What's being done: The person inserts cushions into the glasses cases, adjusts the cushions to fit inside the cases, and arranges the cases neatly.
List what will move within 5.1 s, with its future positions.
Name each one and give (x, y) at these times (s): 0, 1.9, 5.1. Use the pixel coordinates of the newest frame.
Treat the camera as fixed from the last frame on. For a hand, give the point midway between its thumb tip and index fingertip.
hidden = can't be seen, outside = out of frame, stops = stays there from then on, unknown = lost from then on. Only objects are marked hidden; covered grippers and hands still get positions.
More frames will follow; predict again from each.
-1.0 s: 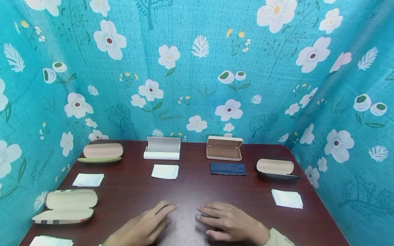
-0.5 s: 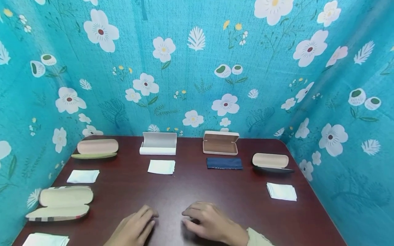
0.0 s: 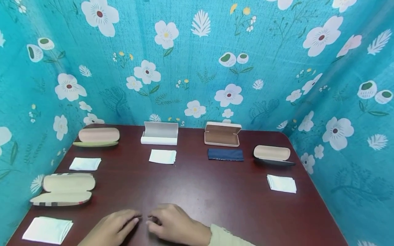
folded white cloth: (47, 230) (47, 230) (68, 231)
left hand: (143, 219) (29, 223) unknown
right hand: (152, 223) (90, 233) (90, 233)

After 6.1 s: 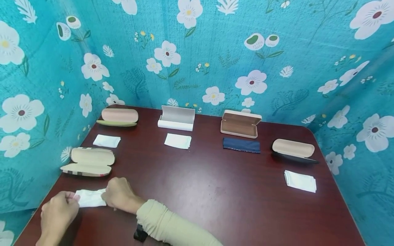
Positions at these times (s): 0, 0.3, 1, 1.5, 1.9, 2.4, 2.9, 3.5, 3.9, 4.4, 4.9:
folded white cloth: (91, 198) (89, 190) (93, 166) (92, 162) (91, 163) (93, 163) (94, 165) (94, 166) (90, 171) stops
left hand: (76, 198) (73, 189) (75, 166) (75, 162) (72, 162) (76, 166) (76, 170) (74, 163) (78, 145) (93, 149) (95, 152)

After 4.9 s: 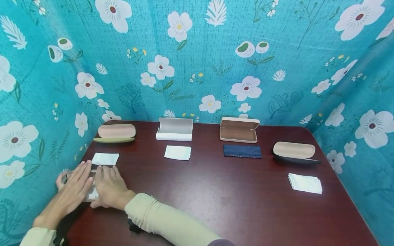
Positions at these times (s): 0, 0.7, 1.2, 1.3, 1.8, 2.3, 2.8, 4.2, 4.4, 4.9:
plaid glasses case: (90, 187) (86, 188) (83, 190) (83, 190) (82, 192) (83, 192) (82, 196) (88, 196) stops
left hand: (93, 170) (93, 187) (93, 191) (93, 191) (91, 193) (85, 196) (87, 201) (88, 182) (90, 175) (95, 164)
right hand: (97, 187) (98, 187) (97, 189) (97, 190) (97, 193) (98, 192) (97, 200) (102, 181) (109, 173) (122, 168)

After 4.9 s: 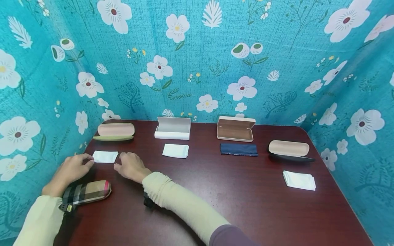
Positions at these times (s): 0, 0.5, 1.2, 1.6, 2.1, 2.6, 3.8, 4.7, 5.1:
folded white cloth: (105, 156) (105, 156) (105, 155) (105, 155) (103, 155) (102, 156) (104, 157) (105, 148) (107, 138)
right hand: (121, 165) (124, 160) (124, 155) (120, 155) (117, 156) (117, 157) (118, 161) (121, 149) (122, 140)

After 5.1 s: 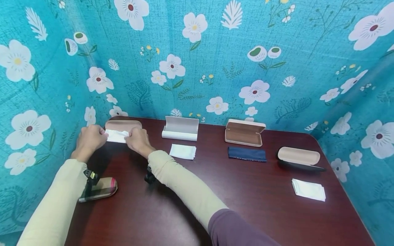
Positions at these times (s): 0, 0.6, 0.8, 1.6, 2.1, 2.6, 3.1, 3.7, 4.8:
folded white cloth: (116, 136) (119, 127) (120, 126) (123, 127) (124, 129) (124, 129) (124, 134) (125, 132) (123, 137)
left hand: (106, 138) (110, 128) (112, 126) (114, 128) (115, 131) (113, 131) (114, 136) (115, 129) (124, 128)
right hand: (131, 139) (133, 130) (134, 128) (136, 131) (138, 132) (138, 134) (136, 136) (136, 131) (129, 132)

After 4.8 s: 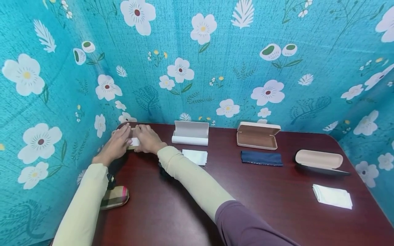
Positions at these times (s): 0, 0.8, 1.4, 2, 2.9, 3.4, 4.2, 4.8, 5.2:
left hand: (133, 134) (132, 140) (130, 143) (127, 148) (134, 145) (142, 143) (154, 148) (171, 153) (180, 155)
right hand: (138, 137) (137, 142) (138, 142) (139, 146) (138, 148) (147, 147) (157, 148) (178, 152) (194, 150)

